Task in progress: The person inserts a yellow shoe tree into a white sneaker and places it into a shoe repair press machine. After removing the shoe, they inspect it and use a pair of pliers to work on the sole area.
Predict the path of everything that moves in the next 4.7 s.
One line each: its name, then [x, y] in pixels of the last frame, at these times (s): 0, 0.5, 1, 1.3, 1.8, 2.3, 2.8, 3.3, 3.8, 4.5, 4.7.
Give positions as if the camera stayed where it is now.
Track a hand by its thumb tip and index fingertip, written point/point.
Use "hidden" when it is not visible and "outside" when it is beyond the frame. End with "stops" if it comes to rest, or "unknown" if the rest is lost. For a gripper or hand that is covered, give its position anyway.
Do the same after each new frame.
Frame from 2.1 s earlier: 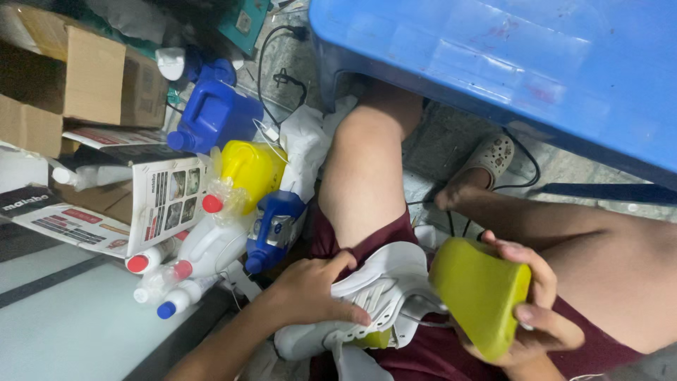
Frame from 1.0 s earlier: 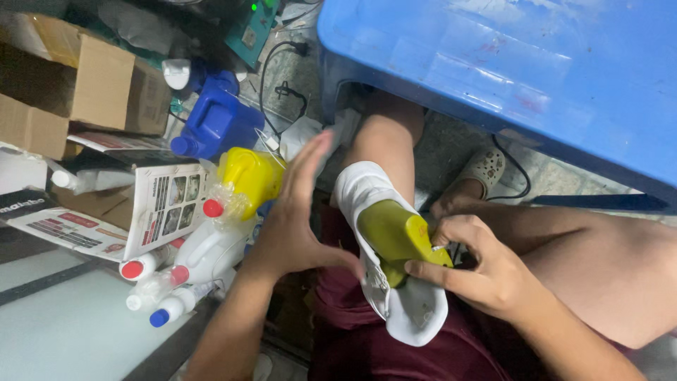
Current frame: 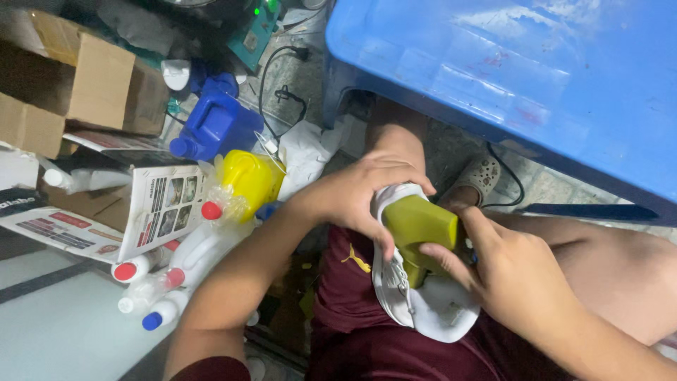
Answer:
white sneaker: [407, 270] [433, 266] [434, 254] [435, 252] [430, 249] [431, 269] [435, 263] [432, 264] [426, 265] [384, 288] [382, 286]
yellow shoe tree: [421, 228] [458, 239] [461, 233] [467, 242] [447, 237] [416, 242] [442, 245] [444, 247] [438, 245] [438, 278] [437, 278]
left hand: [394, 245]/[422, 186] [436, 206]/[445, 194] [424, 183]/[445, 176] [407, 161]/[446, 151] [430, 176]/[453, 166] [420, 242]/[425, 216] [457, 276]/[458, 230] [455, 266]/[455, 231] [447, 271]/[451, 233] [407, 305]/[454, 236] [403, 302]/[448, 240]
right hand: [419, 251]/[456, 214] [449, 259]/[489, 234] [442, 232]/[481, 203] [459, 210]/[451, 191] [442, 208]/[443, 194] [563, 285]/[540, 252] [526, 270]/[541, 252] [490, 268]/[514, 256] [474, 265]/[484, 265] [484, 308]/[462, 279] [456, 308]/[451, 289]

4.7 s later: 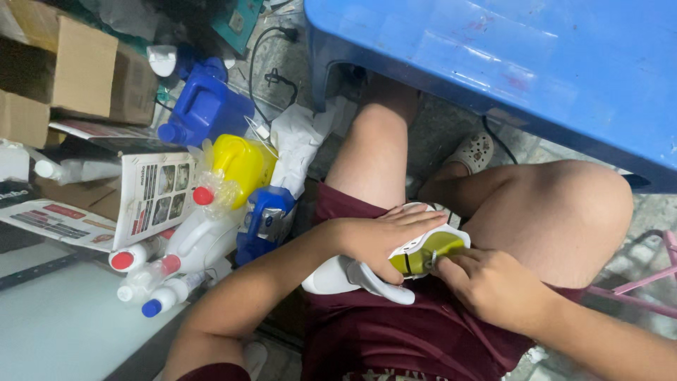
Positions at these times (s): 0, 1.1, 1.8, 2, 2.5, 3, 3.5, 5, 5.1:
white sneaker: [376, 262] [371, 242] [357, 233] [356, 232] [362, 233] [382, 248] [413, 244] hidden hidden
yellow shoe tree: [428, 252] [425, 262] [395, 253] [397, 252] [405, 247] [440, 258] [469, 278] hidden hidden
left hand: [397, 278]/[440, 215] [413, 274]/[416, 248] [395, 263]/[397, 211] [398, 264]/[396, 212] [408, 270]/[397, 207] [389, 278]/[406, 245] [395, 275]/[396, 231] outside outside
right hand: [447, 279]/[441, 261] [453, 286]/[442, 261] [399, 236]/[406, 215] [391, 236]/[401, 218] [420, 207]/[408, 196] [438, 287]/[421, 227] [441, 292]/[443, 246] outside outside

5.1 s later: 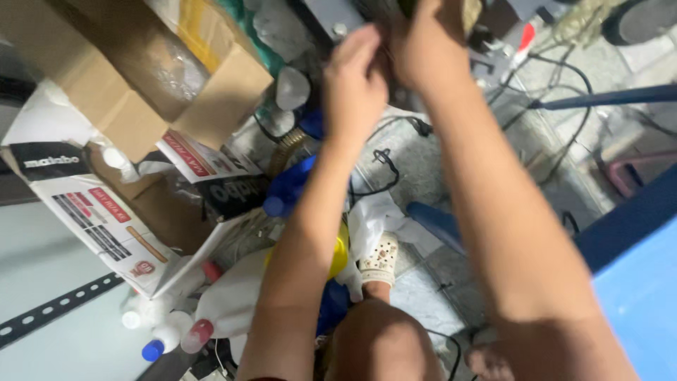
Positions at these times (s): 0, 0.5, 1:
left hand: [373, 52]/[379, 22] [520, 16]/outside outside
right hand: [389, 21]/outside outside outside

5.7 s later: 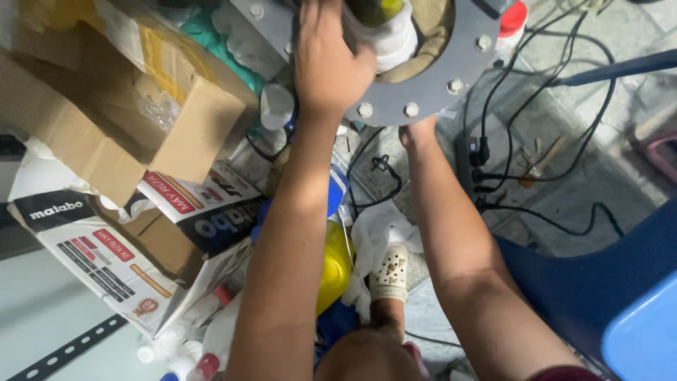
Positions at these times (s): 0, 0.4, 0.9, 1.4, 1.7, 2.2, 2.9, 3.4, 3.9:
white sneaker: [389, 42] [388, 34] [387, 26] stops
left hand: [378, 32]/outside [412, 29]/outside [412, 26]/outside [412, 23]/outside [412, 22]/outside [410, 22]/outside [414, 21]/outside [417, 19]/outside [423, 18]/outside
right hand: [419, 68]/[414, 58] [405, 73]/[406, 64] [420, 91]/[415, 81] [394, 216]/[385, 205] [403, 233]/[393, 222] [405, 235]/[396, 223] [409, 240]/[399, 227] [402, 203]/[392, 197] [384, 124]/[389, 102]

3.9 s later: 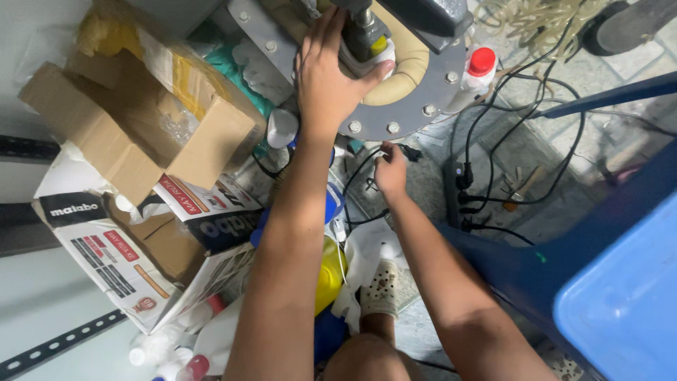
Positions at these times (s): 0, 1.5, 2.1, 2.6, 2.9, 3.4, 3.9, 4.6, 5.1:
left hand: [405, 54]/outside [399, 55]/outside [399, 56]/outside [402, 55]/outside [402, 54]/outside [399, 54]/outside [371, 52]/outside [351, 58]/outside [355, 57]/outside
right hand: [377, 145]/[382, 126] [385, 104]/[389, 96] [391, 109]/[395, 104] [389, 110]/[394, 106] [398, 112]/[406, 106] [402, 105]/[408, 97] [388, 108]/[392, 100] [383, 110]/[389, 99] [384, 105]/[387, 96]

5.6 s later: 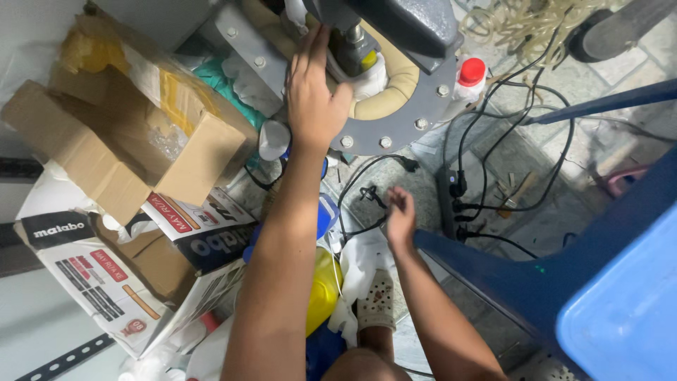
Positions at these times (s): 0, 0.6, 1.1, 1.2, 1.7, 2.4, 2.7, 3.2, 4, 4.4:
left hand: [345, 68]/outside [349, 67]/outside [395, 75]/outside [392, 75]/outside stops
right hand: [390, 187]/[395, 164] [384, 210]/[381, 192] [379, 213]/[375, 198] [379, 212]/[375, 198] [381, 211]/[375, 199] [377, 188]/[376, 185] [383, 133]/[391, 121] [387, 111]/[390, 102] stops

